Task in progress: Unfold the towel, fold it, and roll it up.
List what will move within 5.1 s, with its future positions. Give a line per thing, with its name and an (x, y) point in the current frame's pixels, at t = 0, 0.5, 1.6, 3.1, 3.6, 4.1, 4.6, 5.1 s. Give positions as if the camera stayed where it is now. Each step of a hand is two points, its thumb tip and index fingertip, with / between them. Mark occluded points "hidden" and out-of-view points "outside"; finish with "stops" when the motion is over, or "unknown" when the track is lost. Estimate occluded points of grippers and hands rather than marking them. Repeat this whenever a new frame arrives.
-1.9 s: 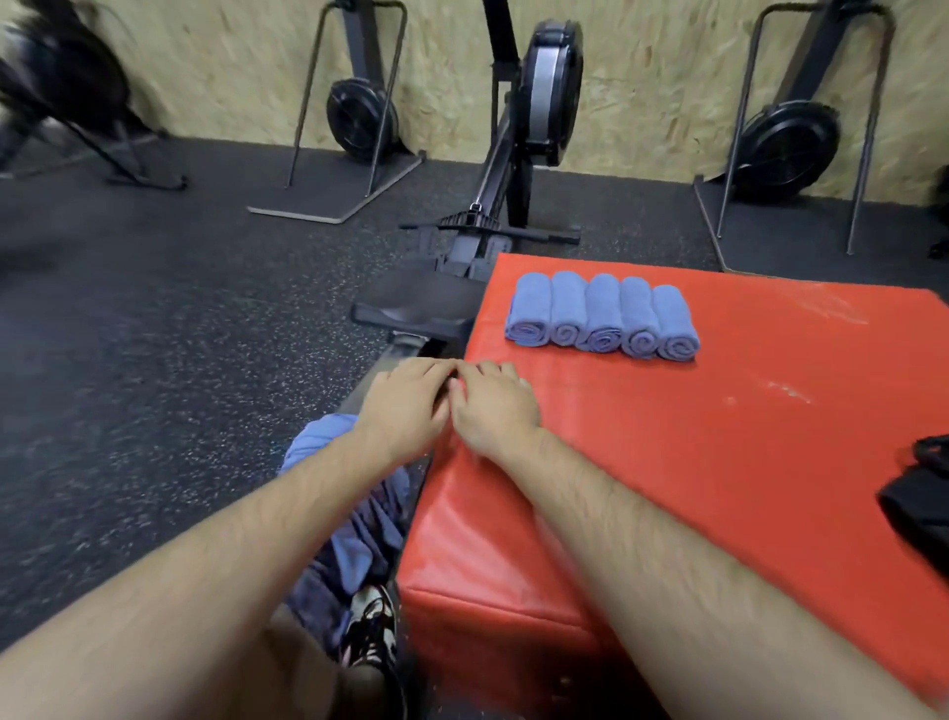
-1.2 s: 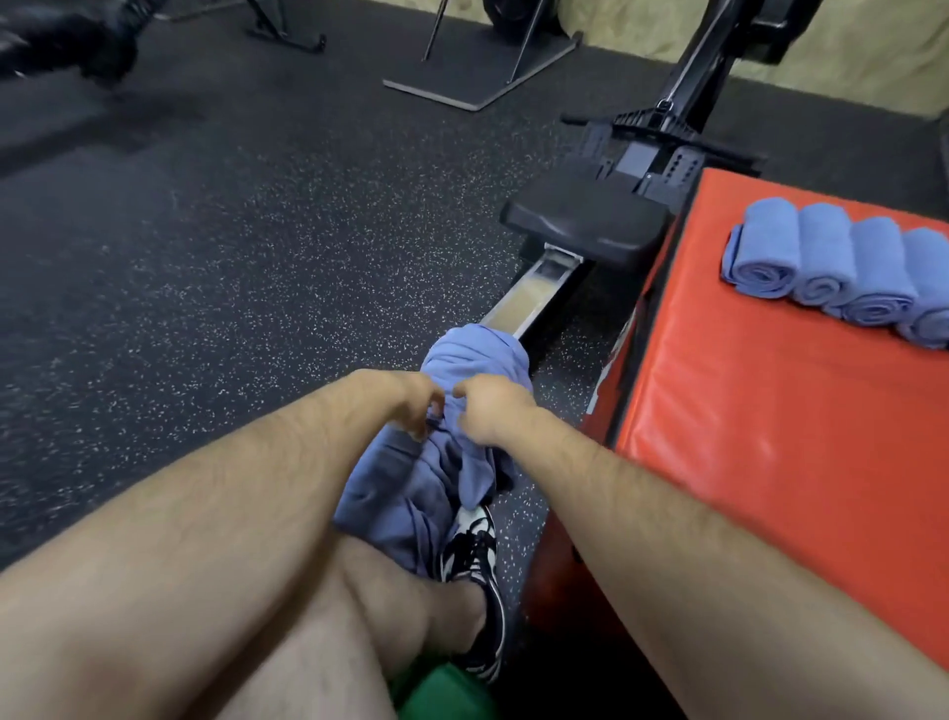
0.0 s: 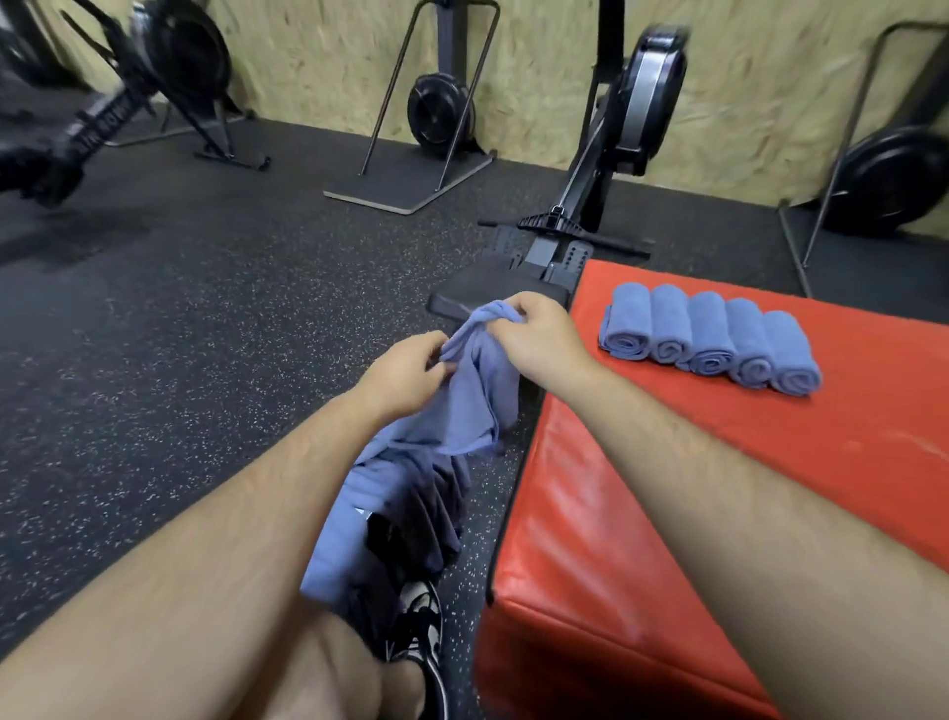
blue Yoga Fitness towel: (467, 389) (592, 358) (729, 451) (764, 325) outside (811, 371) (775, 358) (716, 484)
left hand: (451, 366)/(444, 367) (602, 310)/(588, 295) (668, 363)/(657, 377) (668, 67)/(695, 65) (796, 44)/outside (707, 129)/(691, 145) (641, 303)/(641, 307) (609, 457)/(575, 491)
right hand: (501, 324)/(495, 327) (647, 280)/(640, 267) (820, 448)/(850, 471) outside outside outside outside (877, 560)/(886, 613)

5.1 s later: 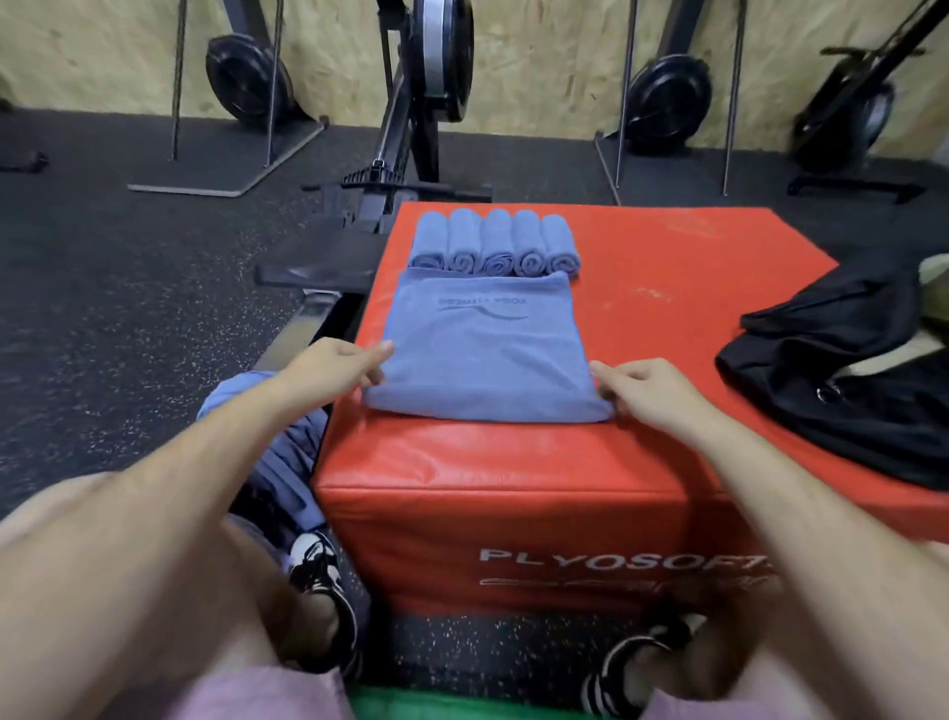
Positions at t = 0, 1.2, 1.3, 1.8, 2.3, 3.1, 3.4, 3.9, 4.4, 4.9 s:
blue Yoga Fitness towel: (483, 349) (490, 414) (490, 418) (493, 418) (489, 407) (487, 378) (487, 378) (494, 270) (494, 204) (493, 345)
left hand: (393, 349)/(373, 385) (421, 324)/(420, 316) (417, 326)/(417, 318) (405, 303)/(399, 305) (409, 300)/(406, 300) (382, 274)/(387, 270) (373, 290)/(369, 288) (361, 112)/(361, 114) (364, 162)/(362, 164) (373, 383)/(371, 379)
right hand: (594, 369)/(605, 404) (556, 320)/(546, 311) (552, 324)/(546, 306) (563, 301)/(573, 303) (554, 301)/(557, 301) (578, 276)/(570, 272) (604, 298)/(600, 298) (649, 122)/(638, 126) (636, 170)/(627, 168) (619, 382)/(613, 382)

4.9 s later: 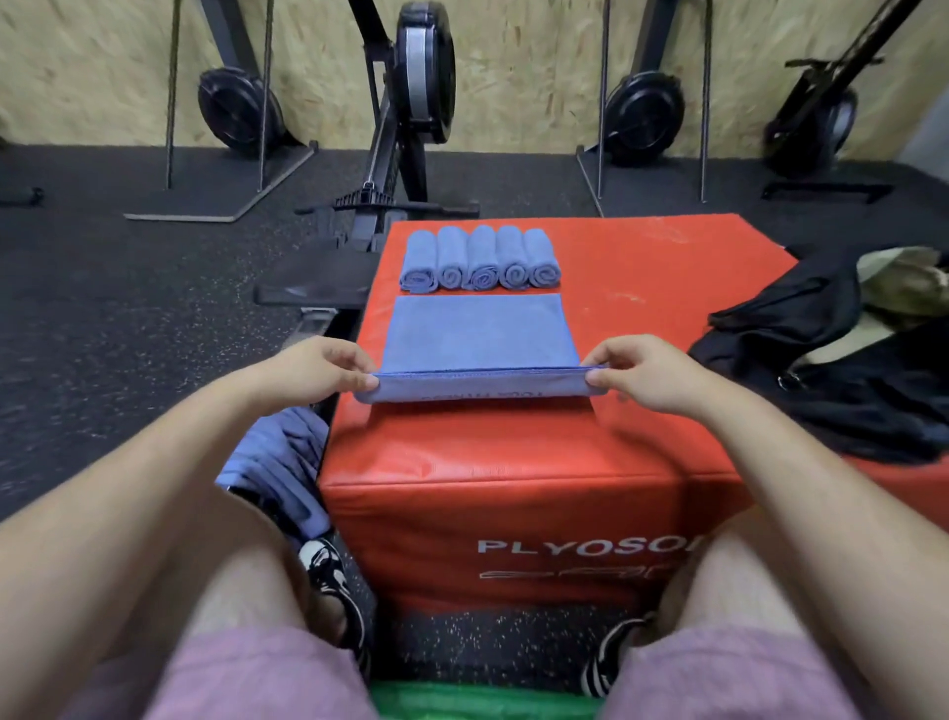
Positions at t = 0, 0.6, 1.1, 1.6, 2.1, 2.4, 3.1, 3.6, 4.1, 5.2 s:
blue Yoga Fitness towel: (479, 350) (480, 381) (480, 376) (483, 367) (479, 369) (478, 369) (477, 360) stops
left hand: (372, 389)/(370, 386) (386, 348)/(381, 348) (396, 337)/(395, 337) (415, 321)/(405, 308) (459, 351)/(454, 327) (421, 350)/(407, 326) (460, 338)/(458, 337) (451, 380)/(441, 372) (431, 427)/(431, 411) (427, 404)/(433, 402)
right hand: (595, 378)/(589, 378) (578, 349)/(575, 349) (559, 335)/(558, 336) (558, 320)/(569, 304) (503, 352)/(509, 331) (538, 347)/(551, 327) (473, 363)/(486, 348) (506, 365)/(502, 354) (515, 428)/(512, 417) (535, 403)/(520, 400)

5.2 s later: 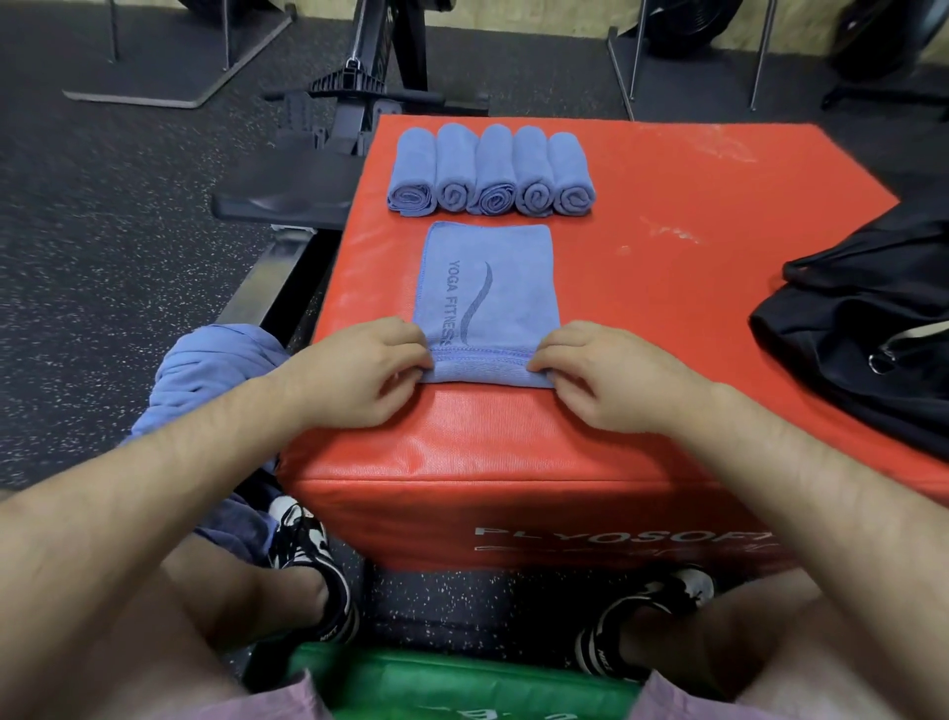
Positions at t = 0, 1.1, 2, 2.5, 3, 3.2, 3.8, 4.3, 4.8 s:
blue Yoga Fitness towel: (485, 312) (490, 311) (489, 313) (490, 329) (492, 323) (494, 338) (500, 311) (494, 228) (467, 201)
left hand: (418, 373)/(426, 370) (435, 367)/(444, 337) (438, 350)/(447, 314) (437, 322)/(455, 311) (462, 338)/(466, 296) (459, 335)/(471, 305) (475, 327)/(487, 274) (469, 242)/(468, 190) (432, 200)/(419, 146)
right hand: (557, 379)/(538, 373) (556, 369)/(539, 345) (550, 354)/(535, 322) (559, 336)/(534, 317) (538, 340)/(524, 299) (537, 342)/(521, 319) (523, 333)/(517, 284) (529, 237)/(542, 191) (511, 209)/(527, 180)

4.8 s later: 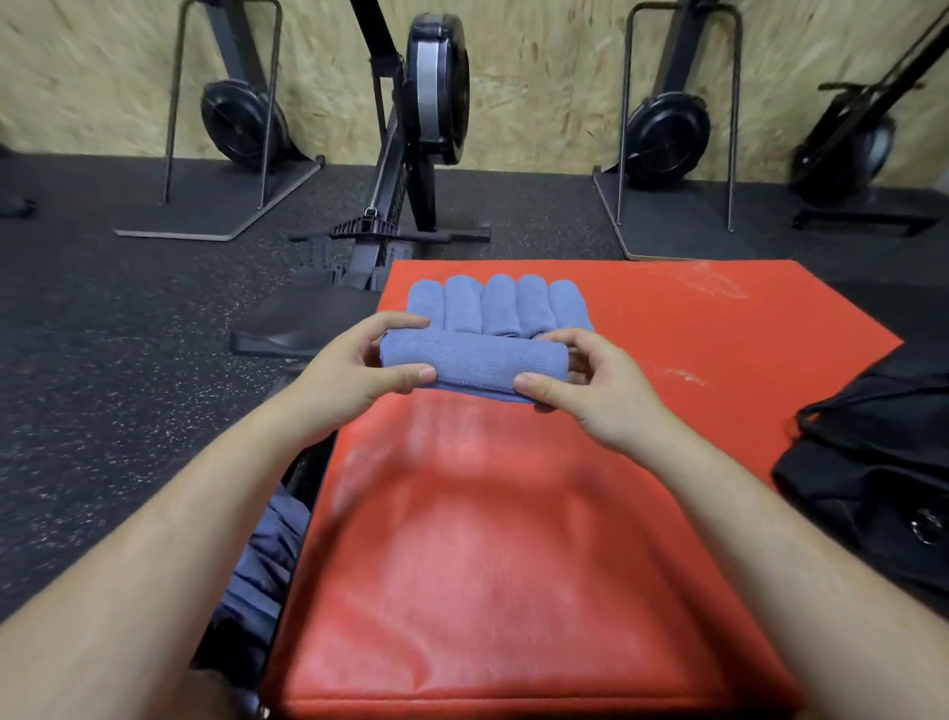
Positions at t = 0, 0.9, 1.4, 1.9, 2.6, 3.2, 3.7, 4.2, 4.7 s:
blue Yoga Fitness towel: (474, 364) (452, 287) (449, 295) (442, 278) (443, 289) stops
blue Yoga Fitness towel: hidden hidden hidden hidden outside outside (36, 710) (50, 510) (318, 359)
left hand: (442, 380)/(430, 326) (446, 291)/(439, 284) (434, 292)/(433, 286) (413, 318)/(412, 305) (101, 608)/(118, 563) outside (33, 613)/(21, 611) (7, 400)/(59, 401) (331, 228)/(342, 243)
right hand: (519, 385)/(534, 355) (461, 284)/(458, 266) (445, 287)/(456, 277) (426, 310)/(429, 299) (112, 569)/(129, 565) (118, 687)/(108, 672) (50, 624)/(74, 609) (75, 407)/(91, 379) (354, 239)/(376, 239)

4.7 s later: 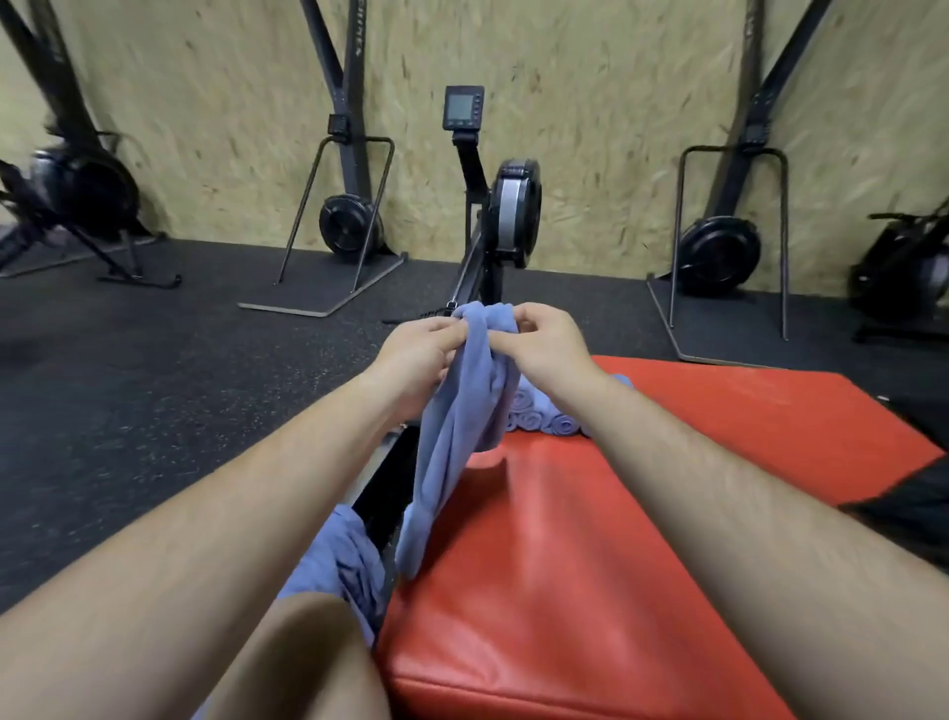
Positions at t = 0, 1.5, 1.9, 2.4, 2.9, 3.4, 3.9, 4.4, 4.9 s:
blue Yoga Fitness towel: (463, 413) (566, 378) (562, 379) (582, 380) (585, 401) (582, 438) (562, 544) (563, 594) (557, 597)
left hand: (476, 332)/(479, 341) (460, 255)/(448, 240) (439, 283)/(454, 236) (434, 233)/(429, 194) (468, 256)/(463, 265) (469, 389)/(469, 396) (474, 527)/(462, 537) (490, 553)/(470, 559) (484, 474)/(486, 470)
right hand: (487, 339)/(499, 340) (708, 269)/(701, 262) (719, 298)/(695, 257) (753, 265)/(747, 221) (725, 284)/(721, 286) (695, 429)/(692, 440) (661, 560)/(656, 554) (630, 610)/(637, 600) (638, 500)/(623, 494)

